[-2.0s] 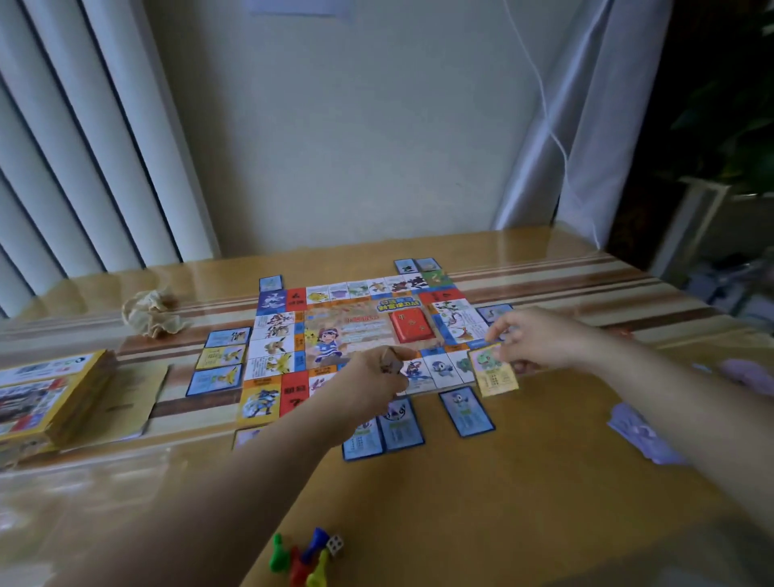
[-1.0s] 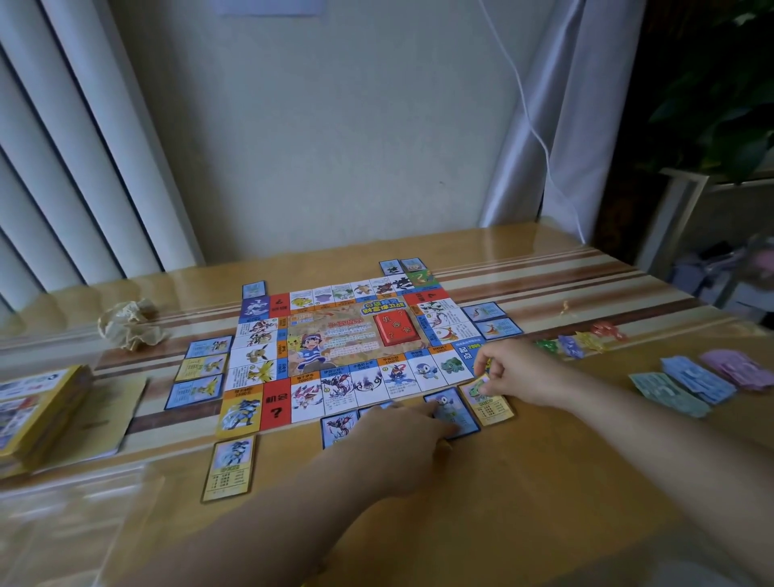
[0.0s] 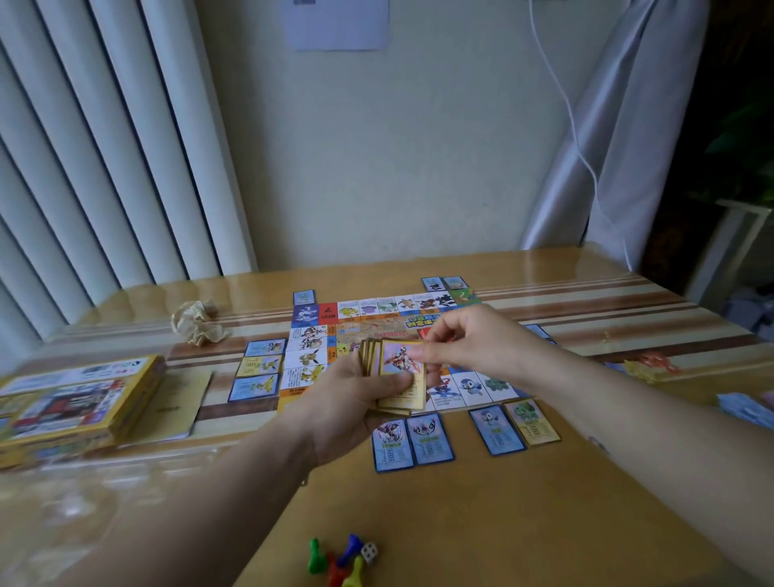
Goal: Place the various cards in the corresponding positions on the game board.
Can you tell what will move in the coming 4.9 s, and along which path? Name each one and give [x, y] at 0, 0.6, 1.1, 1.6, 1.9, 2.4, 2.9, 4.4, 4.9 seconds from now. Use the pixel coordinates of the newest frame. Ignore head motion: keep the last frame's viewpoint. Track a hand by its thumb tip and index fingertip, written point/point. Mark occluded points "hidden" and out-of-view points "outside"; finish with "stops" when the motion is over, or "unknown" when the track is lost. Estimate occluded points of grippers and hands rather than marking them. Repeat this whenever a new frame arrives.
stack of game cards: [380, 376] [387, 281] [339, 231] [283, 266] [253, 281] [221, 287] [231, 263] hidden [241, 327]
yellow card with red winged creature: [402, 375] [434, 280] [388, 232] [352, 274] [313, 279] [280, 285] [269, 292] [275, 334] [270, 335]
left hand: [415, 378]/[429, 360] [418, 279]/[416, 279] [371, 229]/[366, 217] [316, 266]/[313, 252] [288, 279]/[287, 268] [252, 279]/[251, 270] [252, 267]/[250, 250] [262, 381]/[269, 347] [251, 321]/[269, 312]
right hand: [402, 352]/[420, 362] [435, 262]/[443, 267] [401, 238]/[405, 238] [365, 281]/[363, 277] [321, 289]/[323, 283] [290, 293]/[289, 290] [255, 272]/[266, 257] [272, 316]/[276, 308] [292, 272]/[284, 276]

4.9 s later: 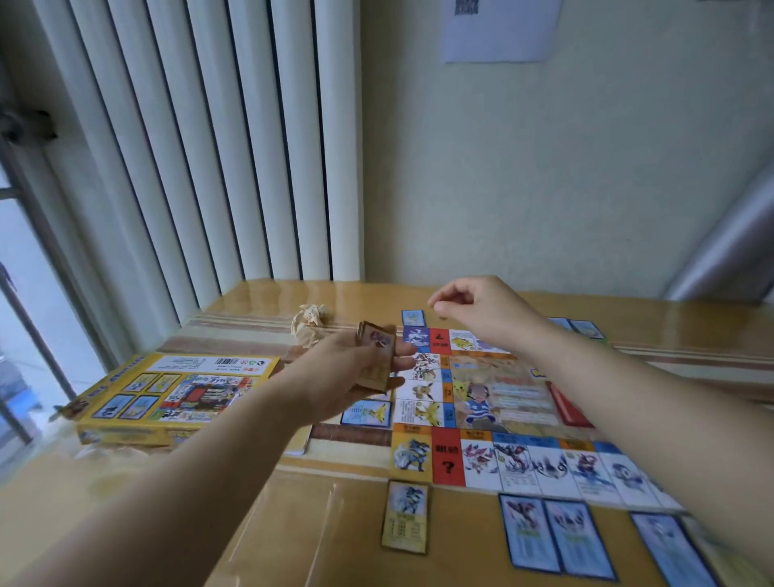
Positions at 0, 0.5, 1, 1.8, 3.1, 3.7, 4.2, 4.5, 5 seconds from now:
stack of game cards: [375, 355] [478, 455] [429, 384] hidden hidden hidden hidden hidden hidden
yellow card with pink Sylveon: [377, 356] [487, 454] [510, 389] [472, 526] stops
left hand: [387, 351]/[405, 343] [515, 465]/[529, 446] [455, 377]/[469, 381] [434, 536]/[480, 529] [428, 558]/[501, 528] [457, 544]/[484, 511] [466, 525]/[479, 504] [467, 525]/[479, 502] [497, 498]/[514, 464]
right hand: [433, 302]/[424, 306] [491, 432]/[512, 444] [522, 371]/[523, 383] [474, 488]/[477, 478] outside/[521, 520] outside/[520, 525] outside/[519, 525] outside/[518, 527] [576, 560]/[530, 496]

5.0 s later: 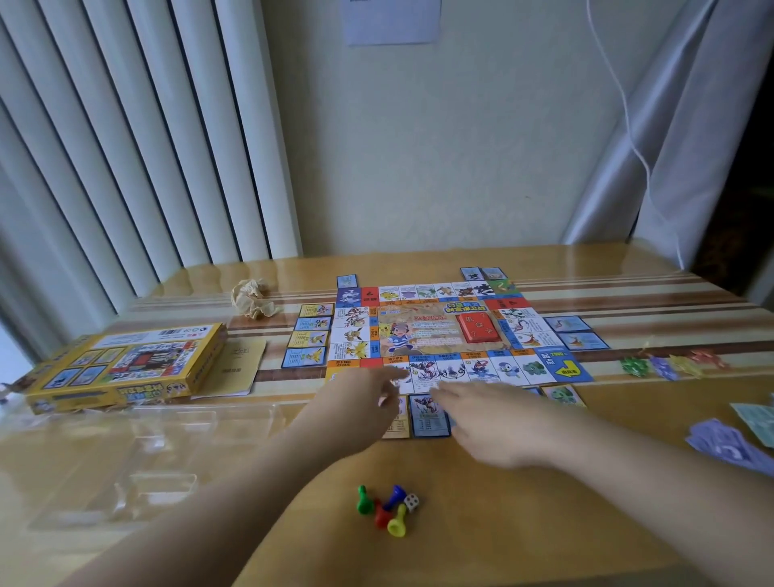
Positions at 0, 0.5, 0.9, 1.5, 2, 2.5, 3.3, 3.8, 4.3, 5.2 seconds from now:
stack of game cards: hidden [398, 383] [399, 381] [386, 382] [430, 342] hidden hidden hidden [438, 332] [416, 304]
yellow card with black-and-white creature: hidden [402, 384] [420, 388] [424, 386] [468, 337] [551, 280] [552, 308] stops
yellow card with blue-and-red Greninja: hidden hidden hidden [387, 379] [435, 335] hidden hidden hidden [451, 322] [475, 299]
left hand: [399, 387]/[415, 365] [419, 392]/[437, 370] [433, 393]/[441, 379] [411, 378]/[402, 388] [454, 344]/[453, 353] [467, 328]/[468, 318] [459, 340]/[463, 327] [452, 326]/[452, 300] [454, 336]/[472, 321] [435, 298]/[442, 299]
right hand: [456, 418]/[430, 387] [419, 352]/[422, 358] [421, 362]/[434, 381] [431, 363]/[433, 377] [469, 351]/[470, 351] [566, 280]/[566, 272] [564, 301]/[560, 293] [550, 283]/[548, 274] [468, 305]/[463, 303] [471, 286]/[476, 299]

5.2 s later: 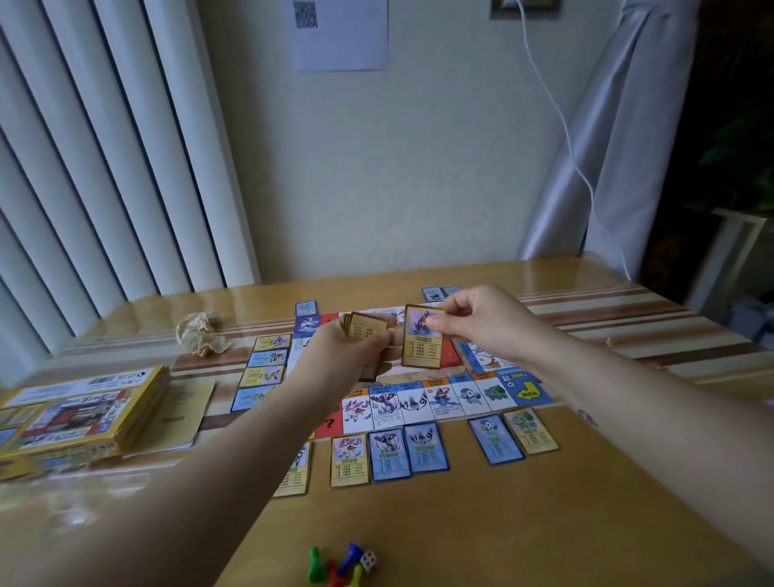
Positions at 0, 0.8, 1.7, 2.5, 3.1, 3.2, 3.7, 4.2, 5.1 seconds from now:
stack of game cards: [368, 339] hidden hidden hidden hidden hidden [399, 409] [374, 407] [305, 295]
yellow card with blue-and-red Greninja: [423, 336] [466, 444] stops
yellow card with yellow Psyduck: [368, 339] hidden hidden hidden hidden hidden [404, 411] [384, 409] [359, 276]
left hand: [387, 332]/[394, 333] [394, 470]/[440, 437] [395, 467]/[442, 435] [444, 470]/[489, 441] [449, 465]/[492, 434] [443, 438]/[490, 405] [428, 402]/[440, 365] [380, 404]/[403, 394] [304, 294]/[316, 298]
right hand: [423, 318]/[430, 330] [452, 428]/[453, 413] [462, 402]/[460, 397] [492, 476]/[487, 425] [489, 464]/[486, 412] [484, 437]/[481, 387] [407, 381]/[416, 392] [386, 383]/[394, 396] [370, 265]/[373, 260]

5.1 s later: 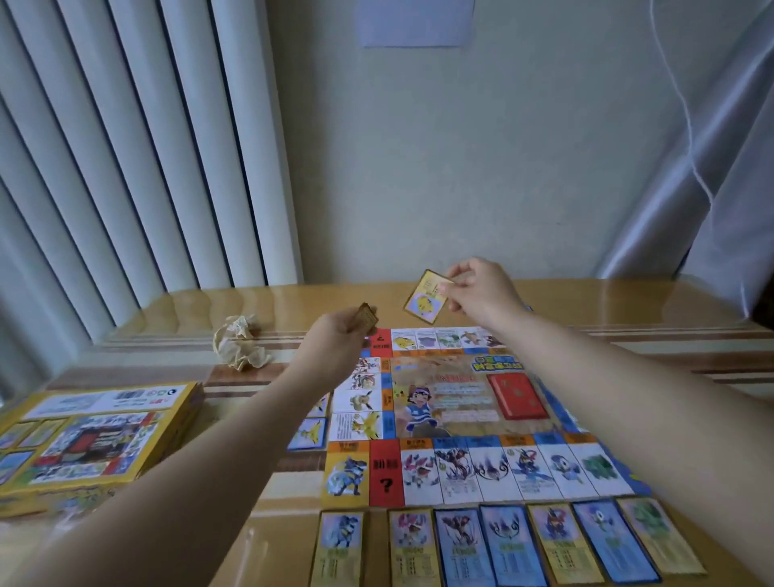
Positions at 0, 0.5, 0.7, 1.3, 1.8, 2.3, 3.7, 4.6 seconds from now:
stack of game cards: [364, 318] hidden hidden hidden [377, 329] [416, 401] hidden hidden
yellow card with yellow Psyduck: [428, 297] [402, 304] [397, 313] stops
yellow card with purple Ditto: hidden hidden hidden hidden [377, 330] [428, 409] [432, 305] [422, 318]
left hand: [364, 318]/[377, 323] [360, 350]/[386, 342] [361, 357]/[387, 345] [363, 360]/[389, 343] [389, 331]/[407, 326] [433, 358]/[475, 383] [374, 355]/[396, 339] [379, 358]/[393, 353]
right hand: [443, 285]/[449, 279] [409, 293]/[404, 288] [403, 304]/[398, 298] [405, 312]/[398, 302] [413, 287]/[407, 300] [432, 376]/[449, 370] [431, 301]/[433, 289] [423, 313]/[420, 302]

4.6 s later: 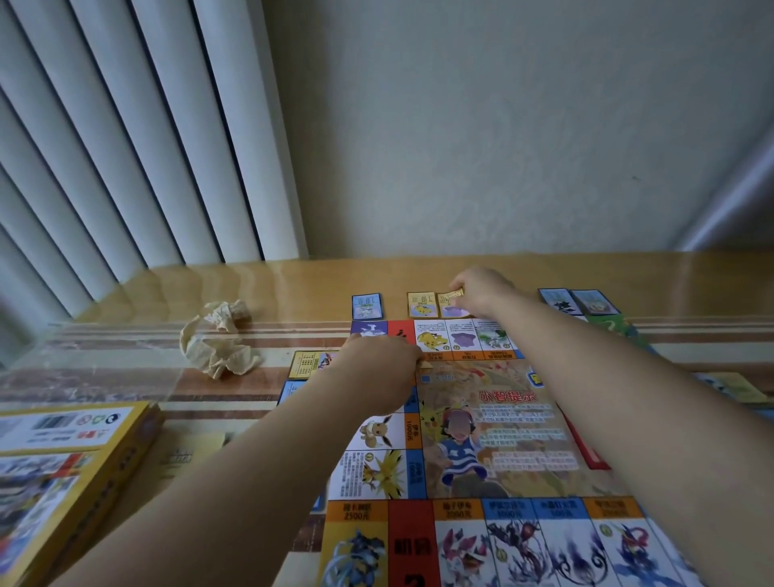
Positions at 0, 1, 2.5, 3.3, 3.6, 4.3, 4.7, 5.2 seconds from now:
stack of game cards: hidden [485, 452] hidden hidden [460, 360] [471, 381] [456, 351] [444, 355]
yellow card with pale green creature: hidden [559, 531] [493, 292] [488, 304] stops
blue card with orange creature: hidden [462, 418] hidden hidden [464, 361] [572, 297] [557, 282] [515, 296]
left hand: [399, 363]/[418, 354] [566, 479]/[564, 449] [383, 360]/[426, 340] [386, 353]/[428, 336] [469, 350]/[487, 353] [466, 371]/[499, 374] [430, 347]/[436, 355] [432, 350]/[421, 356]
right hand: [455, 297]/[451, 283] [526, 431]/[542, 426] [489, 282]/[501, 266] [489, 278]/[503, 270] [502, 269]/[488, 286] [585, 272]/[584, 267] [577, 275]/[560, 265] [528, 292]/[526, 275]

